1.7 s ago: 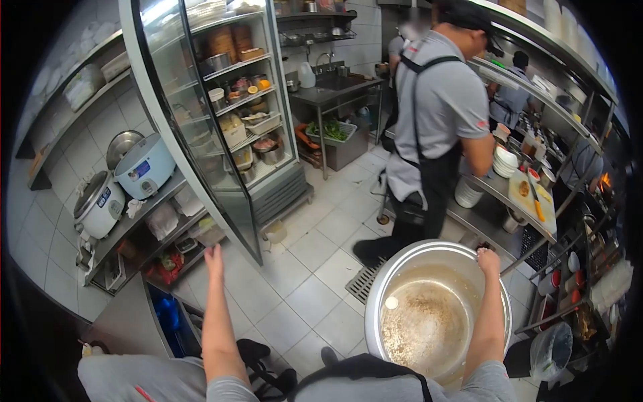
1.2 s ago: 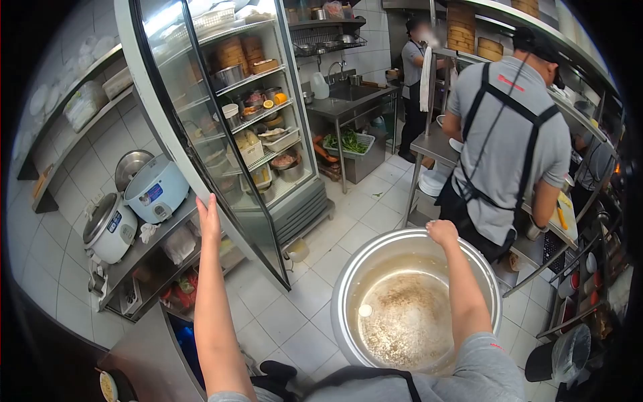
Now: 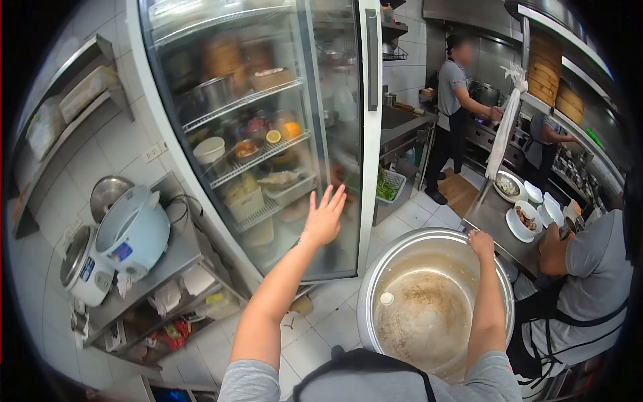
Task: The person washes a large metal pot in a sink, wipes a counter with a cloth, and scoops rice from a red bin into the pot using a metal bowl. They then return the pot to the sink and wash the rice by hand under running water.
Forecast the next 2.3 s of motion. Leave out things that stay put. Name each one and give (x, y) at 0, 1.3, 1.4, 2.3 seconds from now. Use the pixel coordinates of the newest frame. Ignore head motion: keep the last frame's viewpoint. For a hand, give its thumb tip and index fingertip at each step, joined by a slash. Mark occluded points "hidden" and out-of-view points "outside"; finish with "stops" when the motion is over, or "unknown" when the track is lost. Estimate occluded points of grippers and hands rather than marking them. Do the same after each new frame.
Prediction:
large metal pot: (434, 307) (421, 165) (420, 161) (393, 119)
left hand: (334, 221)/(343, 193) (368, 160)/(358, 151) (376, 153)/(368, 148) (380, 123)/(373, 121)
right hand: (471, 231)/(475, 239) (420, 121)/(426, 128) (419, 118)/(425, 124) (381, 101)/(380, 103)

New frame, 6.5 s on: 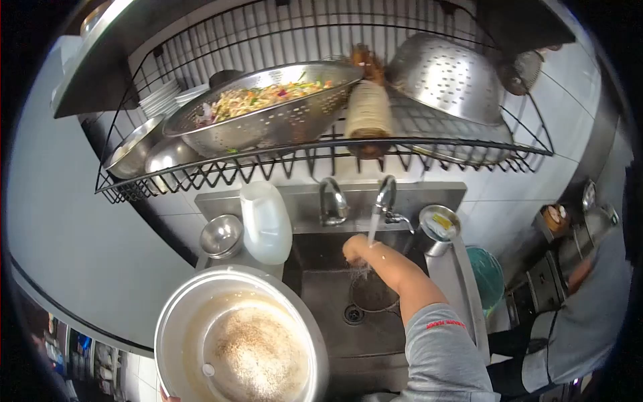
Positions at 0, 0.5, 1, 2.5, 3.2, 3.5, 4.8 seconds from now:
large metal pot: hidden hidden (283, 340) (382, 313) stops
right hand: (359, 263)/(360, 262) (356, 257)/(357, 257) (350, 238)/(352, 242) (377, 298)/(375, 290) (396, 295)/(392, 285) (378, 314)/(373, 308) (343, 354)/(338, 348)

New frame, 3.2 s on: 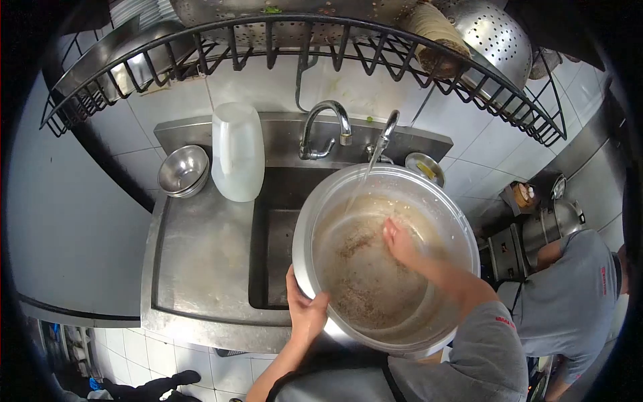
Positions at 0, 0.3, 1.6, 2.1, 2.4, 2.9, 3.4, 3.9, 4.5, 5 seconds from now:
large metal pot: (386, 258) (386, 260) (388, 258) (397, 253) (401, 265) (412, 254) (416, 269) (416, 260) (409, 264) (405, 262)
left hand: (326, 292)/(302, 262) (324, 291)/(302, 260) (327, 295)/(302, 261) (344, 317)/(317, 286) (308, 254)/(309, 239) (365, 309)/(334, 278) (339, 291)/(324, 260) (337, 263)/(333, 228) (338, 278)/(327, 242) (338, 280)/(325, 245)
right hand: (381, 241)/(376, 230) (362, 261)/(356, 254) (329, 306)/(323, 298) (320, 263)/(320, 257) (341, 319)/(335, 306) (340, 211)/(341, 203) (357, 177)/(360, 177) (379, 172)/(380, 171) (341, 268)/(344, 266) (360, 260)/(361, 248)

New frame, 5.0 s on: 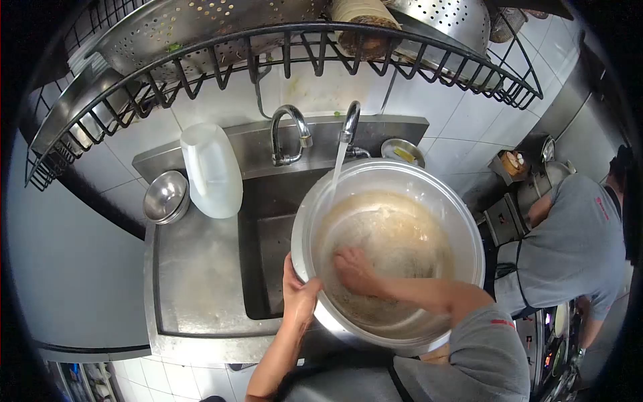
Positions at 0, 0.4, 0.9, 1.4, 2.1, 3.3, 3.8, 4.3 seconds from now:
right hand: (348, 257)/(347, 245) (346, 262)/(344, 254) (360, 237)/(358, 225) (338, 268)/(338, 248) (398, 231)/(398, 228) (366, 312)/(360, 309) (414, 243)/(411, 236) (415, 258)/(413, 253)

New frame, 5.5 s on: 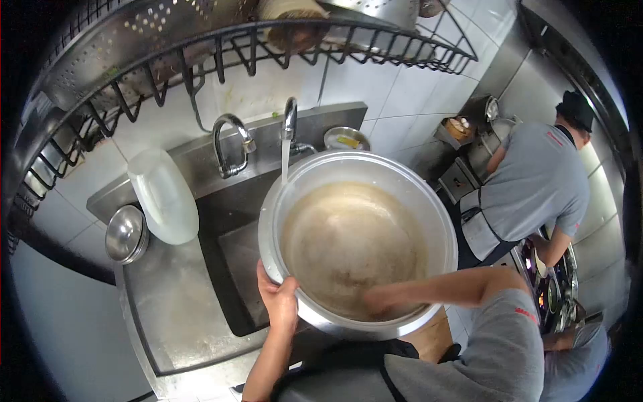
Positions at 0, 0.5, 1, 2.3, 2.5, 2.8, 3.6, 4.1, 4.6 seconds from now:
large metal pot: (358, 243) (350, 248) (363, 229) (354, 235) (354, 236) (350, 235) (334, 233) (338, 234) (349, 240)
left hand: (294, 280)/(272, 253) (303, 306)/(271, 283) (285, 173)/(275, 175) (307, 201)/(318, 184) (350, 192)/(347, 189) (388, 174)/(377, 179) (267, 220)/(264, 215) (244, 236)/(229, 235) (284, 250)/(287, 248)
right hand: (372, 308)/(373, 304) (420, 256)/(427, 250) (435, 211)/(441, 202) (397, 177)/(401, 170) (396, 173)/(402, 169) (397, 166)/(401, 170) (391, 172)/(398, 170) (411, 183)/(405, 187) (426, 136)/(419, 140)

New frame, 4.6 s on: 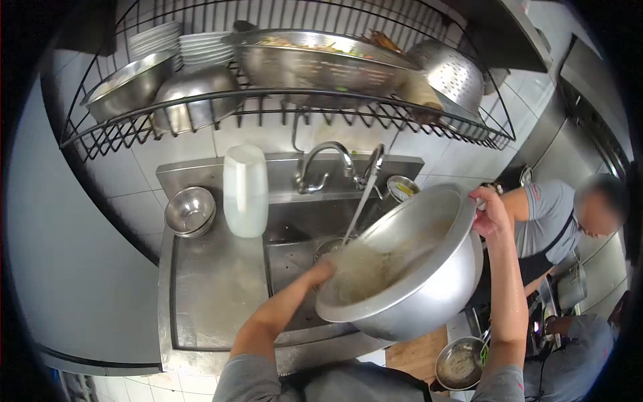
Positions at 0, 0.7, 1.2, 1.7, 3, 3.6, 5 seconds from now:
large metal pot: (402, 263) (386, 262) (397, 259) (397, 253) (404, 245) stops
left hand: (337, 266)/(338, 266) (353, 281)/(352, 288) (324, 245)/(317, 250) (344, 239)/(335, 244) (348, 258)/(336, 235) (349, 258)/(337, 235) (349, 261)/(341, 237)
right hand: (474, 192)/(468, 194) (384, 159)/(381, 165) (480, 216)/(477, 214) (457, 235)/(460, 232) (389, 230)/(392, 227) (345, 230)/(350, 223) (375, 194)/(379, 195)

